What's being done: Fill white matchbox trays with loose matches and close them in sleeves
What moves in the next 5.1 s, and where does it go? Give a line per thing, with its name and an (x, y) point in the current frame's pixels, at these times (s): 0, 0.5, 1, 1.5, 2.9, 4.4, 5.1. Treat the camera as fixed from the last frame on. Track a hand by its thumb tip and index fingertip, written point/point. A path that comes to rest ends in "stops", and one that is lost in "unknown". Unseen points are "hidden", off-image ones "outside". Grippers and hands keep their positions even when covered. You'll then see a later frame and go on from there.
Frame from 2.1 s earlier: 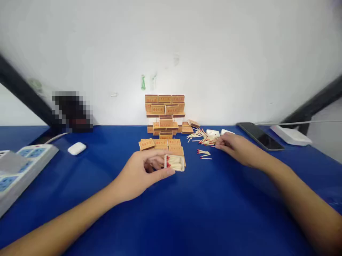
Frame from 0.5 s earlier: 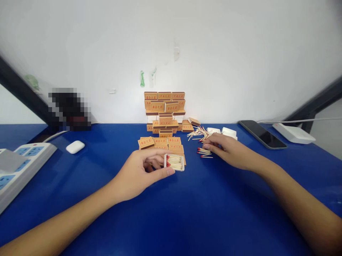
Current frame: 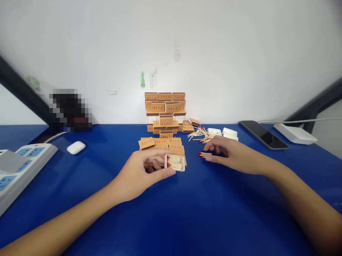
white matchbox tray: (175, 163) (175, 162) (175, 163) (175, 163) (178, 164) (169, 152) (165, 149)
bunch of red-tipped matches: (205, 154) (204, 154) (204, 154) (203, 156) (190, 155) hidden hidden
left hand: (176, 170)/(174, 155) (177, 171)/(176, 156) (176, 171)/(175, 156) (177, 171)/(175, 156) (179, 176)/(179, 160) (172, 159)/(167, 146) (169, 154)/(165, 143)
right hand: (203, 156)/(206, 154) (203, 155)/(211, 160) (203, 155)/(210, 159) (203, 155)/(211, 161) (192, 154)/(198, 160) (183, 155)/(179, 156) (176, 165)/(168, 147)

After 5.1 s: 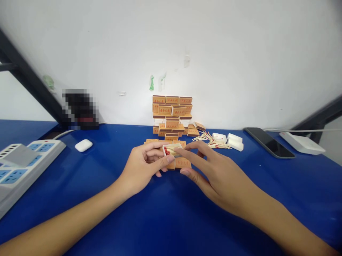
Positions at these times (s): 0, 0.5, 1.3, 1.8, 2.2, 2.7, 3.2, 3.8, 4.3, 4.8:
white matchbox tray: (173, 151) (176, 152) (177, 156) (177, 156) (176, 154) (178, 157) stops
left hand: (177, 156)/(172, 145) (179, 160)/(174, 147) (179, 163)/(175, 149) (179, 163)/(175, 147) (179, 163)/(175, 146) (182, 167)/(178, 150) (183, 168)/(181, 151) stops
right hand: (184, 167)/(176, 149) (188, 167)/(178, 159) (187, 168)/(178, 156) (191, 163)/(185, 161) (190, 161)/(183, 159) (189, 165)/(180, 162) (188, 164)/(179, 157) (190, 165)/(179, 163) (188, 164)/(178, 161) (190, 164)/(178, 159)

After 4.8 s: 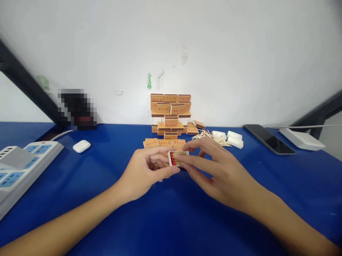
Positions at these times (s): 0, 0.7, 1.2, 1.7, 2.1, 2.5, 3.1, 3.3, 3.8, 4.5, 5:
white matchbox tray: (178, 159) (179, 157) (181, 162) (182, 164) (182, 161) (185, 166) (183, 166) stops
single wooden match: hidden (211, 155) (192, 154) (182, 160) hidden hidden hidden hidden hidden hidden hidden
bunch of red-tipped matches: hidden hidden hidden hidden (212, 143) (213, 143) (211, 148) (211, 149) (210, 152) stops
left hand: (183, 169)/(181, 152) (181, 169)/(177, 151) (184, 172)/(182, 156) (186, 174)/(183, 159) (184, 171)/(180, 156) (188, 176)/(185, 161) (186, 175)/(184, 162) stops
right hand: (189, 164)/(177, 159) (215, 151)/(222, 155) (197, 154)/(199, 157) (190, 160)/(189, 162) (218, 136)/(214, 138) (215, 145)/(211, 145) (212, 146)/(211, 149) (217, 144)/(218, 149) (217, 147)/(214, 148) (212, 147)/(212, 150) (207, 148)/(209, 153)

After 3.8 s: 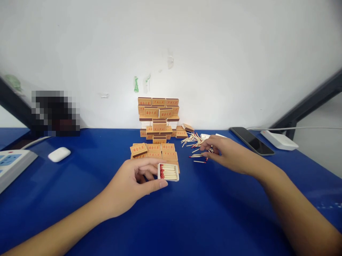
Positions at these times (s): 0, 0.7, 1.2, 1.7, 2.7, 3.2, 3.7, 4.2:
right hand: (204, 152)/(201, 153) (199, 152)/(199, 155) (195, 153)/(197, 157) (197, 147)/(190, 145) (197, 155)/(197, 160) (198, 161)/(201, 164) (197, 158)/(189, 153) (196, 162)/(200, 162)

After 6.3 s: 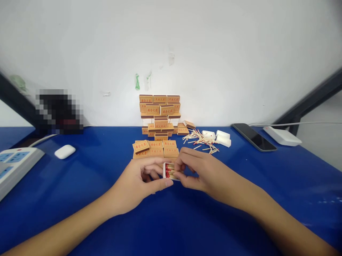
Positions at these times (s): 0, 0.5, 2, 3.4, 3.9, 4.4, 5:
white matchbox tray: (173, 171) (173, 171) (168, 163) (167, 161) (168, 162) (168, 162) (169, 160)
left hand: (176, 181)/(177, 166) (175, 181)/(174, 168) (170, 172)/(168, 157) (170, 169)/(166, 154) (170, 173)/(167, 156) (172, 173)/(168, 155) (169, 169)/(168, 152)
right hand: (179, 175)/(181, 176) (178, 168)/(180, 173) (180, 168)/(170, 169) (176, 168)/(167, 165) (178, 164)/(169, 161) (178, 165)/(167, 163) (175, 166)/(167, 149)

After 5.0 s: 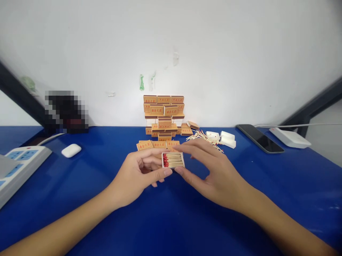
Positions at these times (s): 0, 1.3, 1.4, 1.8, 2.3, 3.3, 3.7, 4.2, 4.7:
white matchbox tray: (173, 160) (179, 149) (177, 150) (176, 157) (177, 153) hidden hidden hidden hidden
orange matchbox sleeve: (145, 146) (158, 152) (158, 152) (162, 156) (167, 157) (146, 143) (145, 143) (142, 143) (142, 143)
left hand: (174, 170)/(172, 152) (156, 160)/(159, 144) (156, 160)/(159, 143) (159, 163)/(164, 144) (167, 167)/(169, 150) (147, 148)/(148, 137) (144, 146)/(143, 136) (134, 134)/(135, 133) (136, 136)/(138, 133)
right hand: (180, 167)/(171, 149) (183, 157)/(183, 144) (183, 158)/(183, 145) (181, 165)/(180, 152) (177, 165)/(173, 146) (188, 150)/(183, 140) (191, 149)/(185, 147) (193, 131)/(193, 131) (210, 128)/(208, 130)

